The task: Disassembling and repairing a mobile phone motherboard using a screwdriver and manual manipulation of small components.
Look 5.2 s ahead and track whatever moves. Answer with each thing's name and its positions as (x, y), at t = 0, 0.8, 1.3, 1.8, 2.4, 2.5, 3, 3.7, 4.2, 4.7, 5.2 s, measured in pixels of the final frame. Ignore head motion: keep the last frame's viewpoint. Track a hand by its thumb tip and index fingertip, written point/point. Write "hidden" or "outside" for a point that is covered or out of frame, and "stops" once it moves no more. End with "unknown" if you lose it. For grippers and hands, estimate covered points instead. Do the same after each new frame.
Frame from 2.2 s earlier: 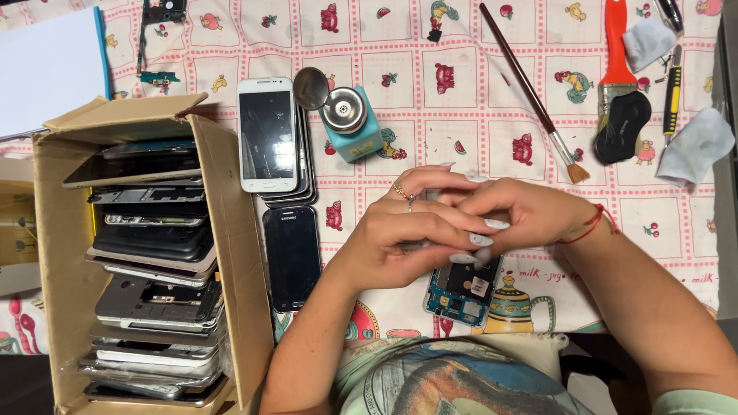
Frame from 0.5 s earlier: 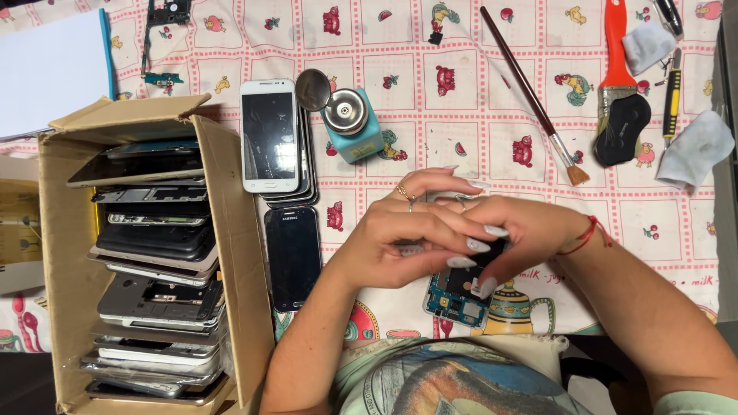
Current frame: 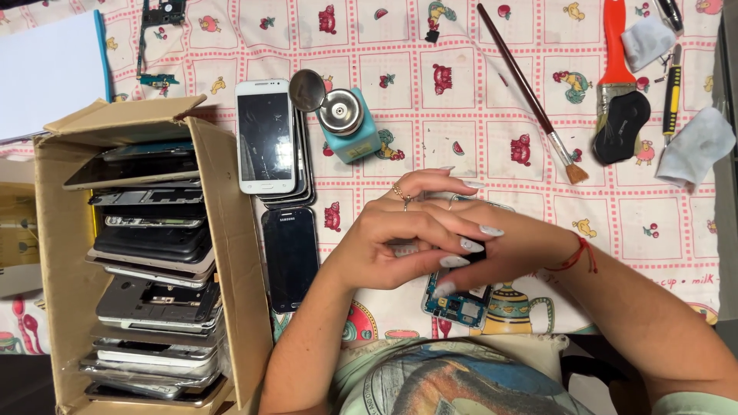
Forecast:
black and yellow precision screwdriver: hidden (475, 219) (479, 219) (462, 189) (495, 112) (494, 111) (499, 113) (507, 111) (522, 111) (530, 122) (512, 147)
left hand: (453, 256)/(457, 254) (451, 251)/(460, 249) (443, 242)/(453, 232) (420, 230)/(434, 182) (413, 214)/(421, 183) (417, 213)/(423, 184) (422, 207)/(426, 188) (418, 200)/(426, 193) (465, 239)/(478, 183) (451, 253)/(463, 185) (452, 247)/(461, 184)
right hand: (440, 288)/(410, 248) (447, 255)/(446, 237) (446, 247)/(436, 234) (459, 213)/(443, 198) (485, 108)/(495, 101) (483, 107)/(494, 100) (489, 106)/(499, 102) (501, 99)/(512, 97) (520, 89)/(529, 89) (537, 85)/(535, 108) (512, 117)/(504, 129)

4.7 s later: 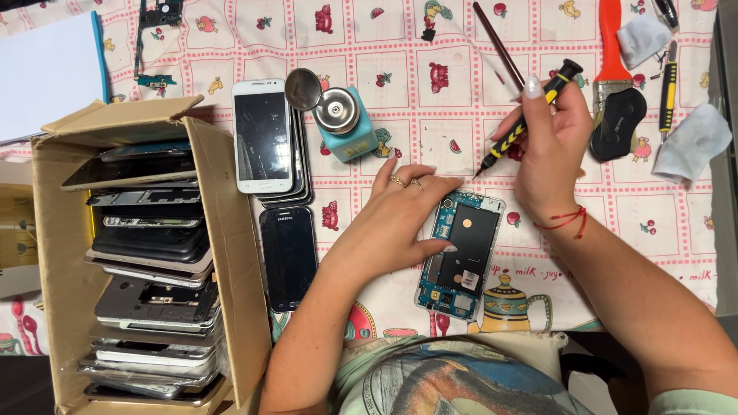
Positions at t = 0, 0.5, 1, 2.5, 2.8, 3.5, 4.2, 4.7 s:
black and yellow precision screwdriver: (526, 120) (508, 145) (484, 166) (459, 218) hidden hidden hidden hidden
opened phone with exposed blue motherboard: (460, 255) (458, 254) (453, 255) (466, 269) stops
left hand: (448, 251)/(460, 183) (449, 245)/(458, 182) (439, 256)/(442, 184) (470, 237)/(477, 206) (486, 241)/(486, 226) (456, 226)/(465, 213) (460, 228)/(472, 213) (462, 226)/(472, 211)
right hand: (531, 83)/(530, 105) (508, 115)/(500, 126) (463, 160)/(469, 153) (438, 230)/(448, 216) (453, 237)/(452, 215) (447, 221)/(432, 217) (441, 223)/(450, 211) (438, 226)/(426, 203)

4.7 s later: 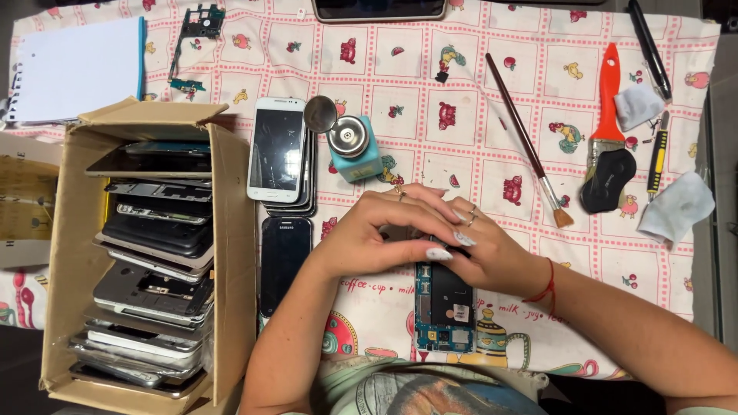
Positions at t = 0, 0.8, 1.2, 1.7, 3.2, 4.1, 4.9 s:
right hand: (424, 251)/(416, 229) (424, 251)/(434, 245) (425, 250)/(433, 241) (424, 253)/(428, 243) (424, 253)/(436, 230) (430, 264)/(440, 234) (443, 242)/(455, 237)

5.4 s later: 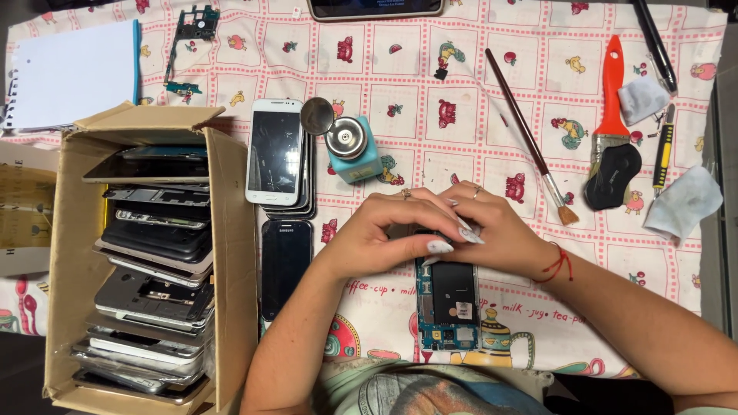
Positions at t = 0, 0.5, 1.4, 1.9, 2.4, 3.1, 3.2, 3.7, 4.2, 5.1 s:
left hand: (445, 245)/(459, 237) (437, 233)/(450, 223) (439, 225)/(452, 216) (446, 231)/(459, 222) (441, 232)/(455, 221) (447, 237)/(460, 212) (450, 238)/(463, 209) (447, 234)/(460, 214) (440, 225)/(456, 199) (441, 227)/(459, 206)
right hand: (430, 252)/(445, 231) (439, 235)/(448, 219) (436, 243)/(447, 224) (435, 246)/(424, 232) (443, 249)/(431, 235) (431, 255)/(424, 231) (441, 249)/(436, 231) (437, 246)/(436, 232) (444, 240)/(436, 224) (443, 246)/(434, 235)

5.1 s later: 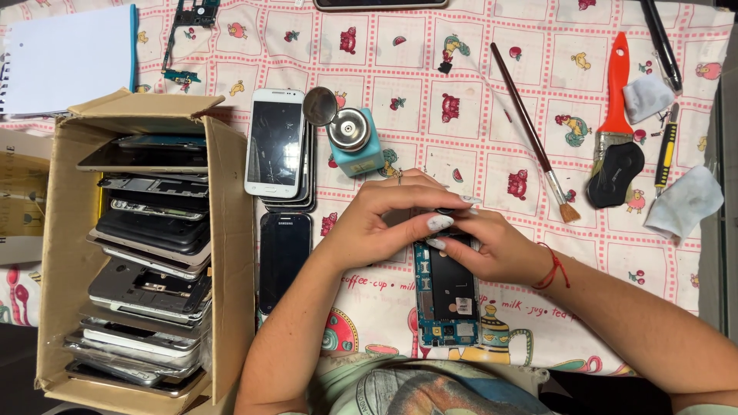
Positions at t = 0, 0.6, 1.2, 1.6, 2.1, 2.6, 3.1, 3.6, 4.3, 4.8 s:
left hand: (445, 221)/(463, 201) (439, 225)/(454, 214) (440, 232)/(456, 224) (444, 231)/(459, 226) (445, 236)/(461, 228) (448, 239)/(463, 231) (449, 243)/(465, 236) (449, 241)/(466, 236) (446, 238)/(464, 234) (450, 244)/(465, 238)
right hand: (444, 242)/(434, 230) (444, 241)/(430, 219) (431, 252)/(424, 231) (436, 247)/(443, 244) (427, 247)/(438, 235) (427, 261)/(430, 232) (422, 253)/(446, 247) (421, 260)/(442, 246) (430, 250)/(437, 242) (423, 252)/(427, 233)

